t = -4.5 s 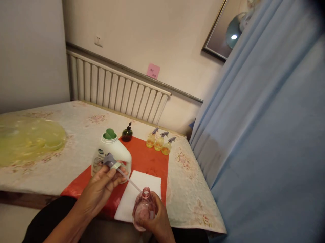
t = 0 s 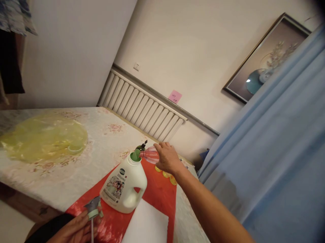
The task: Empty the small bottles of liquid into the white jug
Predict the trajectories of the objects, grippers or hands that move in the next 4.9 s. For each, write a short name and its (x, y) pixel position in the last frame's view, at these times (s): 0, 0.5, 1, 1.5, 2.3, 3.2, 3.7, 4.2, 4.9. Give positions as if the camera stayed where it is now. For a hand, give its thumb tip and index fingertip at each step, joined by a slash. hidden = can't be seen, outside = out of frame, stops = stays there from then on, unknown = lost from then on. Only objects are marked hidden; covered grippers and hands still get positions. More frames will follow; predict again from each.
pink translucent bottle: (152, 155) (152, 154) (152, 154) (152, 153) (150, 151) (148, 148) (147, 149) (148, 151) (158, 189)
grey spray head with tube: (92, 207) (93, 208) (93, 207) (93, 207) (93, 207) (93, 207) (93, 208) (93, 210) (104, 196)
left hand: (92, 216)/(99, 207) (91, 216)/(98, 209) (91, 215)/(97, 205) (91, 215)/(100, 204) (90, 211)/(99, 202) (91, 216)/(95, 208) (90, 215)/(92, 209) (92, 218)/(98, 213) (106, 207)/(109, 198)
right hand: (160, 160)/(155, 146) (161, 159)/(154, 146) (160, 158)/(154, 145) (160, 157)/(154, 145) (160, 156)/(153, 143) (155, 154)/(149, 141) (154, 151)/(148, 142) (156, 155)/(150, 143) (155, 198)/(160, 175)

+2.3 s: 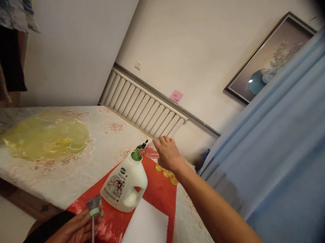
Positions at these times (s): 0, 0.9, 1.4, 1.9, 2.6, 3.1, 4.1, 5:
pink translucent bottle: (151, 151) (149, 147) (148, 148) (149, 151) (159, 189) (159, 224) (158, 241) outside
grey spray head with tube: (94, 205) (94, 206) (94, 206) (94, 208) (104, 195) (141, 173) (161, 201) (166, 203)
left hand: (90, 209)/(100, 201) (92, 214)/(96, 206) (91, 213)/(93, 208) (92, 217)/(99, 212) (107, 205)/(110, 197) (148, 184)/(146, 173) (165, 218)/(166, 205) (166, 215)/(164, 200)
right hand: (161, 155)/(154, 143) (157, 153)/(150, 141) (156, 151)/(149, 141) (157, 155)/(151, 143) (156, 198)/(161, 175) (156, 241)/(163, 206) outside/(162, 214) outside/(162, 217)

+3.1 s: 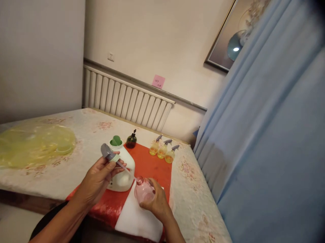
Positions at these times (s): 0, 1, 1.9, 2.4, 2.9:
pink translucent bottle: (144, 192) (142, 203) (142, 207) stops
grey spray head with tube: (110, 154) (139, 174) (145, 175) stops
left hand: (116, 161)/(118, 154) (142, 185)/(145, 177) (144, 183)/(144, 174) stops
right hand: (142, 204)/(147, 179) (138, 215)/(146, 185) (139, 218)/(147, 187) stops

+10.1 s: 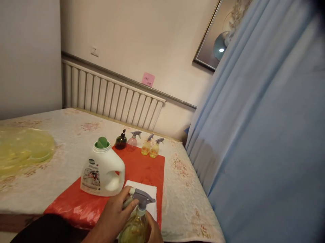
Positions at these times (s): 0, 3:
left hand: (137, 197)/(133, 201) (142, 217)/(142, 213)

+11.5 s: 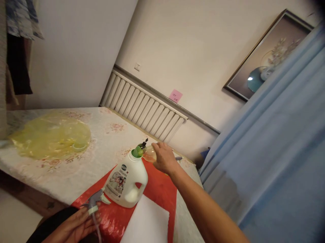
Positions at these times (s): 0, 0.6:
yellow translucent bottle: (150, 154) (156, 197)
grey spray head with tube: (96, 201) (114, 187)
left hand: (93, 213)/(93, 208) (116, 197)/(119, 188)
right hand: (157, 159)/(151, 145) (151, 211)/(158, 183)

